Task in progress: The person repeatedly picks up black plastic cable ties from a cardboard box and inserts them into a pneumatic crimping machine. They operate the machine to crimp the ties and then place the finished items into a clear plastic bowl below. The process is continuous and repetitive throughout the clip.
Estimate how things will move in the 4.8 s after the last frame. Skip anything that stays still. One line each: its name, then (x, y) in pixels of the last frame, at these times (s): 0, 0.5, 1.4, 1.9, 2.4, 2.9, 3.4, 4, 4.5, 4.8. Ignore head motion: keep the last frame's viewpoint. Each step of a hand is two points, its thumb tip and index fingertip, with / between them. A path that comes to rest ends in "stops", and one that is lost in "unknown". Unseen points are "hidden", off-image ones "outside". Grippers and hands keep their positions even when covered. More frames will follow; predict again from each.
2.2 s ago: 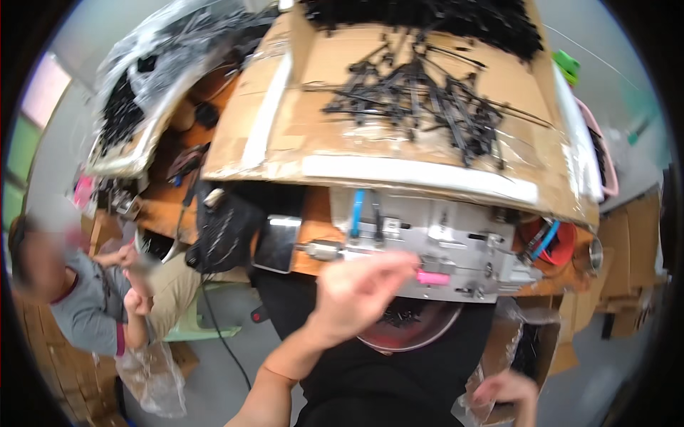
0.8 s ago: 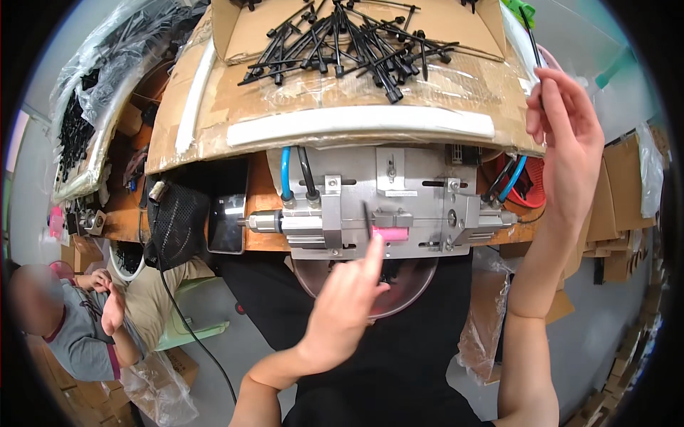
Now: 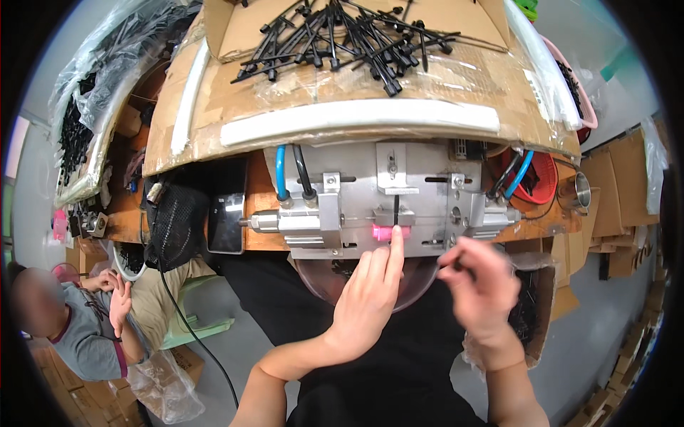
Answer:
black plastic tie: (447, 251) (402, 229) hidden hidden hidden hidden hidden hidden hidden hidden
black plastic tie: hidden hidden hidden (317, 50) (371, 202) (401, 216) hidden hidden hidden hidden
black plastic tie: hidden hidden hidden (407, 54) (564, 67) (596, 183) (402, 226) hidden hidden hidden
left hand: (393, 275)/(396, 226) (133, 421)/(83, 344) unknown
right hand: (441, 269)/(461, 238) (392, 272)/(399, 228) unknown

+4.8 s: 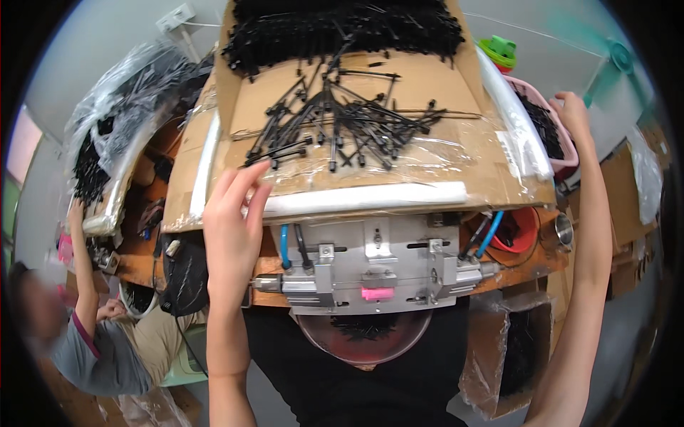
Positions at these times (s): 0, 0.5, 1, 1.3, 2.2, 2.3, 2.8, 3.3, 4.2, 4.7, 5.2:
black plastic tie: hidden (280, 168) (259, 177) (316, 151) (304, 182) (307, 188) (309, 178) (372, 284) hidden hidden hidden
black plastic tie: hidden hidden hidden hidden (403, 132) (404, 125) (471, 120) (537, 199) (381, 295) (372, 300) hidden
black plastic tie: hidden hidden hidden hidden hidden hidden hidden hidden (304, 154) (305, 194) (377, 282)
black plastic tie: hidden hidden hidden hidden hidden hidden (412, 180) (412, 180) (412, 180) (412, 180) (441, 143)
left hand: (265, 189)/(263, 167) (270, 170)/(276, 158) (250, 181)/(250, 160) (305, 157)/(308, 145) (304, 191)/(306, 180) (313, 204)/(308, 186) (322, 213)/(315, 198) (374, 333)/(374, 297) (307, 160)/(307, 142) (321, 206)/(303, 189) (369, 333)/(378, 294)
right hand: (548, 98)/(551, 94) (311, 136)/(306, 135) (337, 95)/(333, 88) (537, 85)/(539, 84) (428, 126)/(418, 120) (434, 113)/(422, 106) (494, 98)/(490, 89) (548, 222)/(541, 192) (379, 329)/(383, 296) (402, 278)/(393, 256) (446, 164)/(440, 142)

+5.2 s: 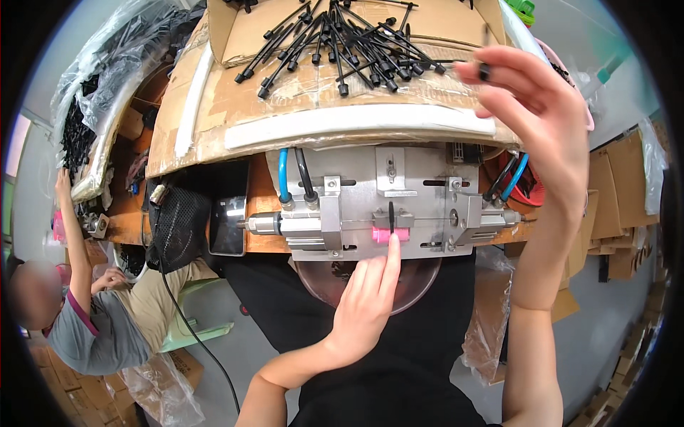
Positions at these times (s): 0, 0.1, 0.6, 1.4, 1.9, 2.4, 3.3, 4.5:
black plastic tie: (391, 222) (394, 219) (396, 244) hidden hidden hidden hidden hidden
black plastic tie: (484, 53) (534, 92) (417, 236) hidden hidden hidden hidden hidden
black plastic tie: hidden hidden hidden (351, 69) (368, 192) (394, 221) hidden hidden
black plastic tie: hidden hidden hidden (399, 52) (544, 39) (546, 159) hidden hidden
black plastic tie: hidden hidden hidden hidden (265, 55) (265, 55) (259, 46) (394, 219)
left hand: (380, 282)/(393, 236) (380, 278)/(397, 231) (372, 283)/(378, 229) (344, 83)/(338, 62) (358, 252)/(364, 199) (394, 274)/(396, 229) (247, 99)/(245, 75) (388, 273)/(395, 231)
right hand: (483, 85)/(475, 62) (533, 117)/(528, 85) (409, 278)/(415, 243) (414, 65)/(412, 50) (571, 67)/(543, 46) (511, 230)/(530, 197) (452, 167)/(450, 143) (578, 64)/(569, 47)

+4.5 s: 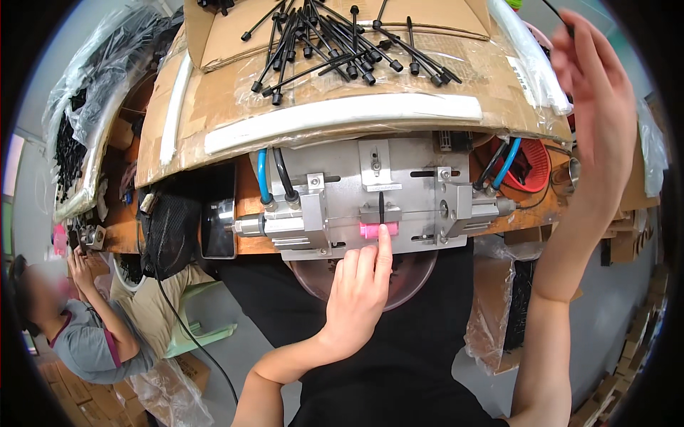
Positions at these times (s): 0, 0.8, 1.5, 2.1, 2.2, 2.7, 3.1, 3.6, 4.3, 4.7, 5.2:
black plastic tie: (556, 15) (381, 225) hidden hidden hidden hidden hidden hidden hidden hidden hidden
black plastic tie: (299, 75) (303, 71) (384, 214) (383, 227) (383, 227) hidden hidden hidden hidden hidden hidden
black plastic tie: (411, 45) (411, 45) (407, 19) (508, 53) (461, 66) (542, 70) (568, 122) (382, 229) hidden hidden hidden
black plastic tie: hidden hidden (274, 62) (274, 62) (264, 59) (355, 217) (388, 213) hidden hidden hidden hidden
black plastic tie: hidden hidden (283, 73) (283, 73) (283, 73) (283, 73) (283, 73) (281, 70) (383, 214) (387, 237) hidden
black plastic tie: hidden hidden hidden hidden hidden hidden hidden hidden (300, 43) (300, 43) (276, 82)
left hand: (381, 269)/(385, 225) (272, 92)/(275, 79) (380, 269)/(384, 229) (309, 175)/(316, 128) (268, 108)/(273, 79) (346, 277)/(359, 230) (373, 270)/(387, 223) (292, 89)/(289, 76) (380, 268)/(386, 223) (324, 130)/(341, 95) (278, 115)/(284, 98)
right hand: (567, 42)/(557, 24) (377, 270)/(381, 227) outside/(401, 4) (504, 78)/(507, 75) (493, 82)/(496, 74) (554, 103)/(542, 79) (564, 173)/(563, 147) (380, 276)/(383, 233) (430, 256)/(444, 220) (444, 93)/(433, 68) (436, 7)/outside

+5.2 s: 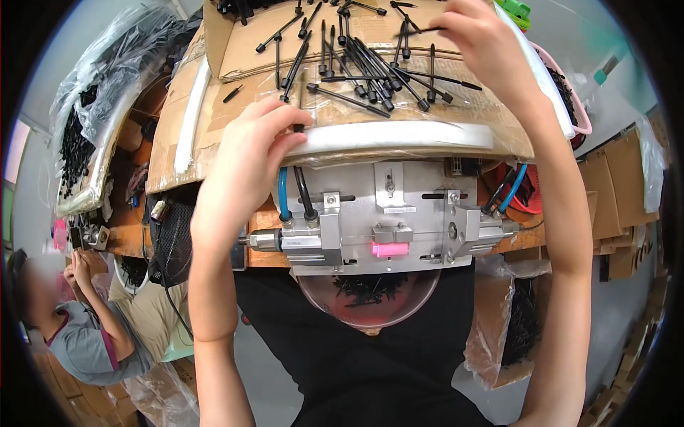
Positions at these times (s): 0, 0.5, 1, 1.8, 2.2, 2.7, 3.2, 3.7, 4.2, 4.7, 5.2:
black plastic tie: (300, 101) (394, 232) (400, 250) hidden hidden hidden hidden hidden hidden hidden hidden
black plastic tie: (427, 30) (565, 118) (423, 247) hidden hidden hidden hidden hidden hidden hidden hidden
black plastic tie: (347, 100) (347, 100) (347, 100) (394, 233) (389, 233) hidden hidden hidden hidden hidden hidden
black plastic tie: (432, 73) (432, 73) (432, 73) (425, 81) (489, 151) hidden hidden hidden hidden hidden hidden
black plastic tie: hidden hidden hidden hidden hidden (332, 83) (348, 89) (304, 100) (311, 204) (396, 234) (386, 264)
black plastic tie: hidden hidden hidden hidden hidden hidden hidden (421, 69) (521, 61) (581, 174) (402, 246)
left hand: (298, 133)/(305, 117) (382, 290)/(395, 247) (348, 193)/(366, 162) (394, 289)/(399, 249) (387, 286)/(390, 243) (343, 268)/(343, 221) (357, 101)/(351, 90) (292, 142)/(299, 125) (325, 263)/(311, 201) (382, 287)/(396, 243) (351, 289)/(344, 238)
right hand: (454, 33)/(432, 7) (552, 147)/(554, 122) (411, 287)/(421, 251) (438, 83)/(429, 60) (463, 213)/(472, 191) (408, 281)/(404, 260) (567, 53)/(568, 46) (410, 71)/(424, 69) (549, 70)/(520, 51) (581, 229)/(578, 194) (397, 287)/(401, 252)

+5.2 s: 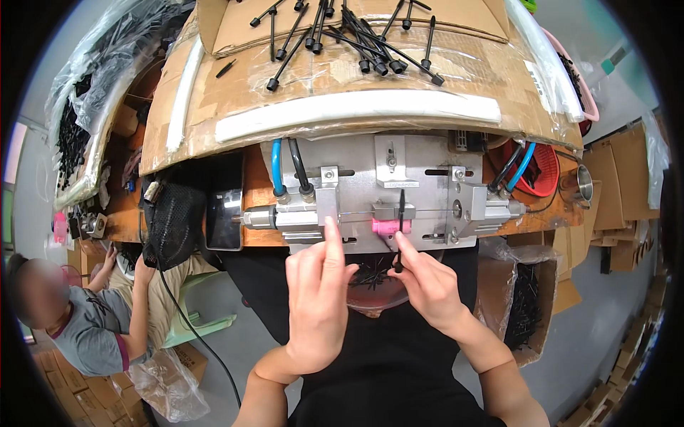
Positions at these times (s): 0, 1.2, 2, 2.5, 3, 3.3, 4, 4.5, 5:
black plastic tie: (289, 59) (293, 88) (391, 205) hidden hidden hidden hidden hidden hidden
black plastic tie: (430, 43) (449, 36) (443, 235) (394, 221) hidden hidden hidden hidden hidden
black plastic tie: hidden hidden (323, 53) (330, 66) (383, 208) hidden hidden hidden hidden
black plastic tie: hidden hidden (422, 38) (422, 38) (417, 45) (534, 45) (392, 222) hidden hidden
black plastic tie: hidden hidden (350, 55) (350, 55) (350, 55) (350, 55) (373, 53) (366, 195) (394, 208)
black plastic tie: hidden hidden hidden hidden (389, 20) (389, 20) (389, 20) (387, 25) (405, 20)
left hand: (348, 270)/(339, 216) (306, 174)/(304, 140) (379, 244)/(389, 194) (332, 93)/(333, 83) (379, 270)/(389, 227) (385, 267)/(396, 222) (385, 61)/(365, 48) (364, 266)/(370, 215) (387, 262)/(396, 220)
right hand: (397, 268)/(400, 231) (458, 49)/(454, 28) (443, 258)/(456, 230) (388, 268)/(389, 226) (428, 43)/(415, 33) (533, 86)/(529, 63) (389, 265)/(392, 226) (391, 48)/(379, 34) (422, 45)/(418, 34)

